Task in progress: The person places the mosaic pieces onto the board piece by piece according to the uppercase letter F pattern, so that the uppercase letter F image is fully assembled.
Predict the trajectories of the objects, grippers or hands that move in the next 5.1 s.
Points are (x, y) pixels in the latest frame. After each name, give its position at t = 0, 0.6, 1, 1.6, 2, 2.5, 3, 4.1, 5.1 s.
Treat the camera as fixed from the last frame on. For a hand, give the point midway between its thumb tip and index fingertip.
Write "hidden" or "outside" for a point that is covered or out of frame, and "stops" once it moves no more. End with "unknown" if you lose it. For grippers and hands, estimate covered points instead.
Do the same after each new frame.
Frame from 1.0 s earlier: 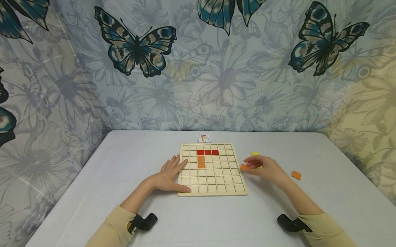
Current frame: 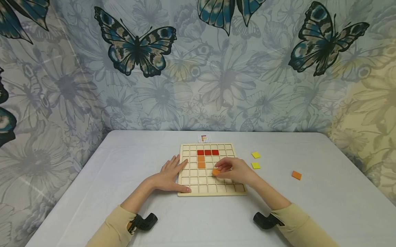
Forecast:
orange square mosaic tile: (217, 172) (204, 174) stops
orange square mosaic tile: (296, 176) (296, 176) (296, 176) (296, 176) (296, 176) (296, 176) hidden (268, 174) (266, 174)
right hand: (222, 174) (209, 175) (208, 173) (215, 173) (233, 172) (255, 171) (280, 171) (273, 175) (271, 175)

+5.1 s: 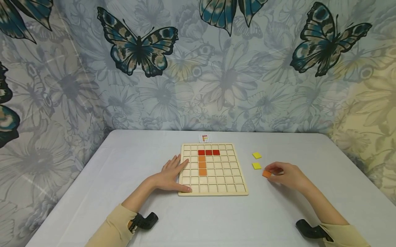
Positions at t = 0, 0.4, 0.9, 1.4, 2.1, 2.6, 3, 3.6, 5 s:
orange square mosaic tile: (267, 174) (266, 174) (254, 174) (242, 174) (221, 176) (211, 179) (205, 180) stops
right hand: (272, 176) (272, 175) (261, 175) (248, 174) (227, 177) (217, 181) (210, 181) (211, 179) (260, 167)

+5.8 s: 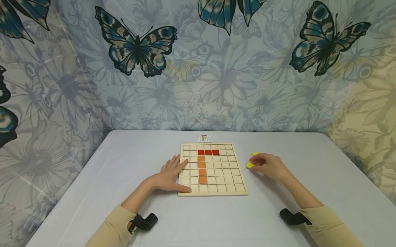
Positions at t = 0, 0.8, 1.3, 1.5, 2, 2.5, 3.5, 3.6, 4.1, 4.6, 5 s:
yellow square mosaic tile: (250, 165) (230, 165) (221, 165) (217, 165) (211, 165) stops
yellow square mosaic tile: (255, 154) (255, 154) (255, 154) (255, 154) (255, 154) (255, 154) (255, 154) (255, 154) (256, 154) (251, 155) (243, 155)
right hand: (256, 166) (236, 165) (227, 166) (223, 166) (216, 165) (217, 165) (258, 153) (259, 153) (261, 154) (257, 154) (248, 153)

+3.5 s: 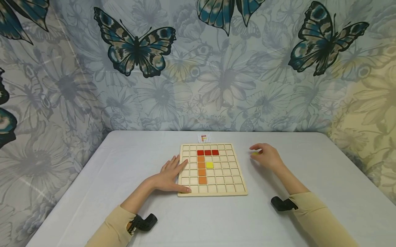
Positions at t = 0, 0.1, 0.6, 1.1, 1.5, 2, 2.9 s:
yellow square mosaic tile: (255, 154) (255, 154) (255, 155) (250, 155) (242, 155) (229, 157) (217, 164)
right hand: (257, 153) (258, 153) (260, 154) (256, 154) (247, 154) (234, 156) (223, 164)

